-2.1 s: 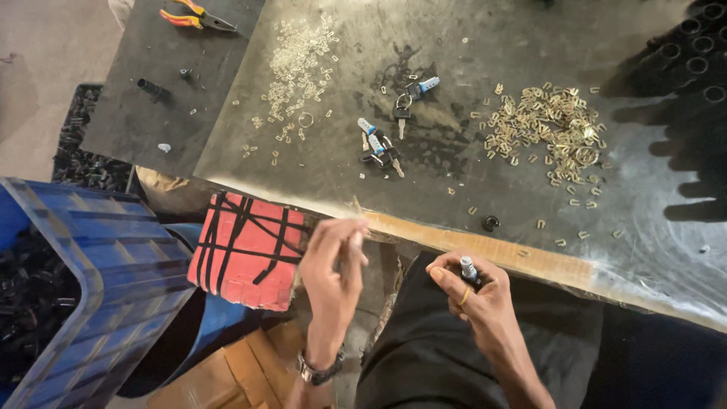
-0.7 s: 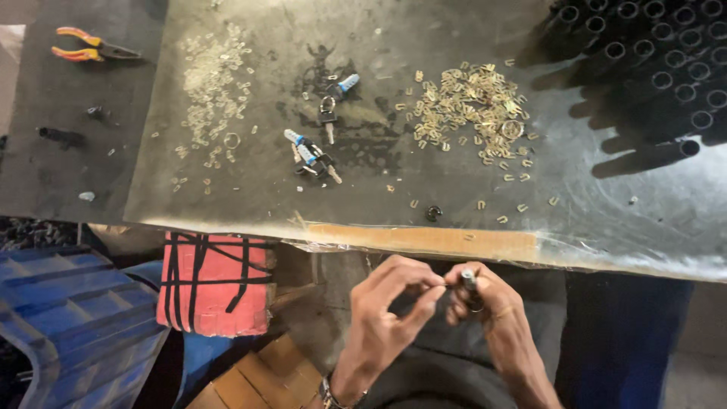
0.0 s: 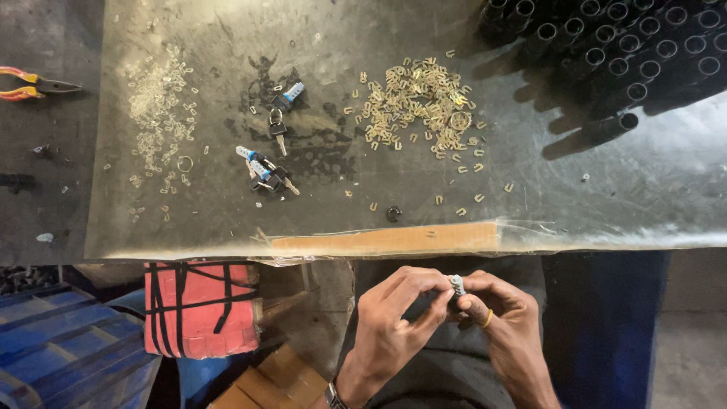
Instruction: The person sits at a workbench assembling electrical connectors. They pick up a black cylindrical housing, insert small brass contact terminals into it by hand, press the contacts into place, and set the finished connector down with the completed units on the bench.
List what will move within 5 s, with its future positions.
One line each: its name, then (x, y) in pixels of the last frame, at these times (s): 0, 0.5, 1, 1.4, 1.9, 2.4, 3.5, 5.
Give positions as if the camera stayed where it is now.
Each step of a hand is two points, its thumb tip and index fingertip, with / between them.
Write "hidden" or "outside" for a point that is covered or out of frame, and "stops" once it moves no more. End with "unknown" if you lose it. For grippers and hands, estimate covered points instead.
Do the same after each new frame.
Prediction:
lock cylinder with keys: (457, 287) (456, 287) (452, 304) (465, 293) (462, 293) (461, 290) (438, 283) (489, 316)
black cylindrical housing: (621, 124) (621, 124) (621, 124) (621, 124) (621, 124) (621, 124) (636, 170) (507, 314)
small brass U-shaped clip: (429, 234) (429, 234) (429, 234) (425, 256) (456, 287) hidden hidden hidden
left hand: (448, 294)/(441, 283) (447, 293)/(440, 283) (444, 276)/(437, 261) (421, 265)/(423, 253) (448, 291)/(445, 282) (452, 291)/(452, 279) (436, 280)/(456, 277) (489, 332)/(478, 320)
right hand: (459, 301)/(454, 290) (456, 300)/(455, 284) (458, 316)/(452, 300) (475, 302)/(459, 287) (473, 304)/(460, 297) (465, 306)/(462, 292) (570, 167)/(611, 158) (505, 290)/(506, 309)

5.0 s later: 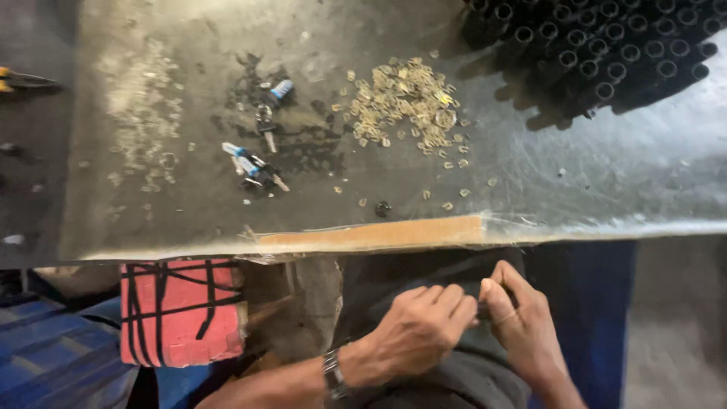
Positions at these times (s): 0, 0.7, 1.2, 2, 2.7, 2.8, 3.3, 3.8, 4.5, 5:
lock cylinder with keys: (248, 167) (256, 164) (440, 273) (470, 281) (465, 293) (467, 295) (470, 293) (471, 292) (475, 309) (431, 275)
left hand: (476, 323)/(465, 312) (276, 175)/(252, 147) (428, 250)/(417, 215) (429, 274)/(435, 261) (445, 282)/(444, 271) (447, 287)/(447, 272) (455, 289)/(452, 269) (460, 291)/(458, 280) (471, 313)/(475, 298) (431, 277)/(432, 270)
right hand: (489, 284)/(491, 303) (518, 284)/(517, 272) (428, 274)/(423, 280) (472, 289)/(463, 279) (475, 303)/(472, 297) (475, 305)/(473, 298) (478, 303)/(477, 301) (474, 301)/(478, 300) (474, 322)/(483, 313) (569, 105)/(608, 103)

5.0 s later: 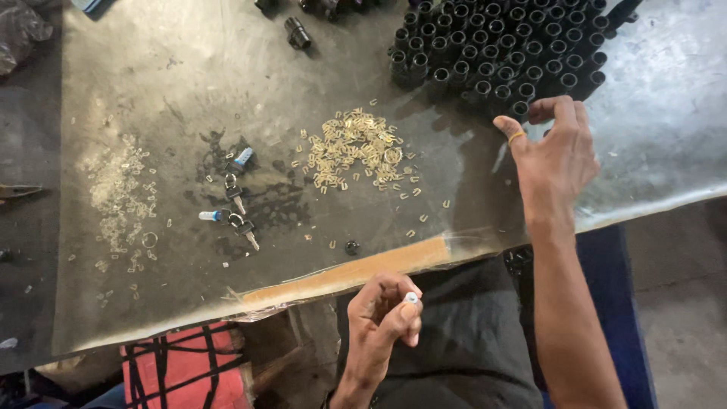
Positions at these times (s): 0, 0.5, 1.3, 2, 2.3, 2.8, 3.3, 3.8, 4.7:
lock cylinder with keys: (410, 302) (416, 285) (457, 319) (502, 321) hidden hidden hidden hidden hidden
lock cylinder with keys: (239, 162) (239, 162) (239, 162) (239, 162) (239, 161) (462, 265) (493, 306) (459, 304) (450, 310)
black cylindrical housing: (518, 112) (528, 256) (485, 315) (528, 322) hidden hidden hidden hidden hidden
left hand: (411, 303)/(411, 296) (399, 291)/(424, 269) (450, 328)/(434, 339) (474, 346)/(465, 306) (234, 178)/(221, 163) (416, 266)/(407, 242) (414, 276)/(411, 258) (419, 306)/(418, 299) (438, 313)/(432, 303)
right hand: (503, 122)/(536, 114) (548, 270)/(528, 252) (500, 300)/(486, 301) (544, 306)/(534, 307) (575, 292)/(591, 279) (451, 271)/(428, 255) (485, 315)/(462, 294) (471, 307)/(433, 302) (458, 321)/(459, 312)

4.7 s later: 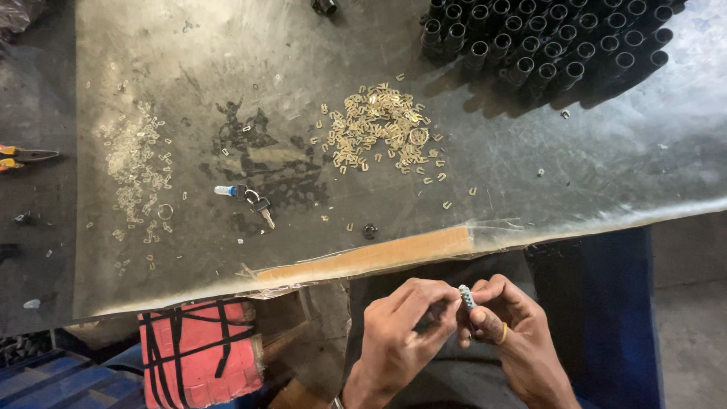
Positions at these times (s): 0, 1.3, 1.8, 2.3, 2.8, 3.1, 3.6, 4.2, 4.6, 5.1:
lock cylinder with keys: (467, 300) (425, 286) (441, 293) (475, 315) (488, 340) hidden hidden hidden hidden hidden
lock cylinder with keys: (236, 192) (236, 192) (236, 192) (236, 192) (236, 192) (236, 192) (236, 192) (351, 244) (460, 298) (445, 296)
black cylindrical housing: (541, 78) (596, 128) (511, 310) (504, 315) (507, 341) (526, 325) hidden hidden hidden hidden
left hand: (456, 303)/(451, 294) (428, 289)/(440, 280) (424, 293)/(441, 317) (462, 319)/(460, 342) (478, 350)/(470, 345) (505, 337)/(498, 323) (263, 214)/(245, 186) (370, 271)/(359, 252) (372, 277)/(351, 226) (387, 296)/(381, 288)
right hand: (475, 312)/(475, 302) (581, 132)/(613, 119) (540, 299)/(526, 289) (523, 295)/(520, 297) (512, 314)/(514, 320) (520, 295)/(521, 309) (591, 285)/(592, 283) (432, 303)/(417, 267) (457, 304)/(442, 316) (455, 299)/(431, 288)

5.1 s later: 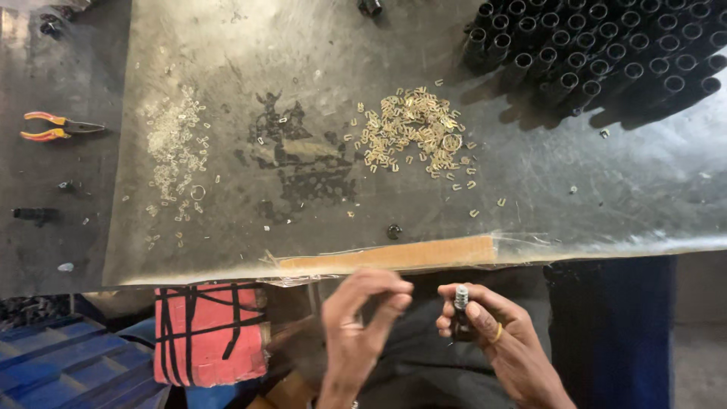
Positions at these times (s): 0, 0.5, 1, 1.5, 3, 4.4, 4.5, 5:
lock cylinder with keys: (461, 304) (470, 310) (471, 309) (477, 324) (443, 294) (493, 339) (493, 345) (523, 343)
black cylindrical housing: (585, 94) (585, 94) (585, 94) (585, 94) (633, 323) (530, 340) (523, 346) (552, 350)
left hand: (405, 297)/(400, 289) (454, 310)/(452, 295) (457, 309)/(450, 298) (470, 329)/(480, 308) (422, 296)/(440, 324) (481, 349)/(464, 349) (479, 356)/(468, 352) (497, 359)/(488, 327)
right hand: (472, 309)/(448, 295) (482, 322)/(473, 312) (481, 321)/(473, 313) (480, 337)/(483, 327) (598, 328)/(593, 288) (531, 324)/(529, 332) (516, 328)/(520, 338) (542, 341)/(550, 344)

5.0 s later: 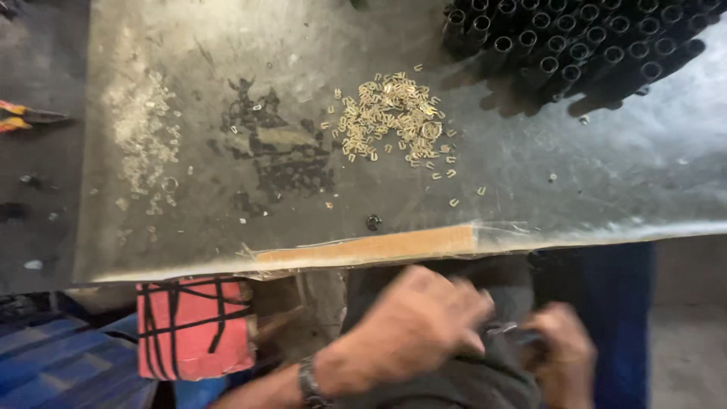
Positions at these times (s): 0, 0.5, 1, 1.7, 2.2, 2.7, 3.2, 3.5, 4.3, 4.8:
pile of brass clips: (389, 117) (389, 117) (389, 117) (382, 115) (391, 130) (400, 190) (403, 190) (404, 188) (404, 193) (403, 196)
left hand: (476, 348)/(467, 316) (317, 193)/(325, 182) (340, 185)/(311, 109) (370, 168)/(338, 56) (385, 140)/(366, 32) (382, 247)/(378, 146) (383, 244)/(381, 154) (372, 226)/(351, 140) (367, 219)/(336, 142) (351, 235)/(315, 156)
right hand: (523, 328)/(531, 330) (543, 307)/(566, 277) (427, 249)/(480, 174) (384, 150)/(390, 44) (370, 125)/(358, 34) (424, 218)/(397, 150) (428, 204)/(412, 131) (429, 187)/(418, 114) (430, 191)/(382, 137) (413, 188)/(370, 137)

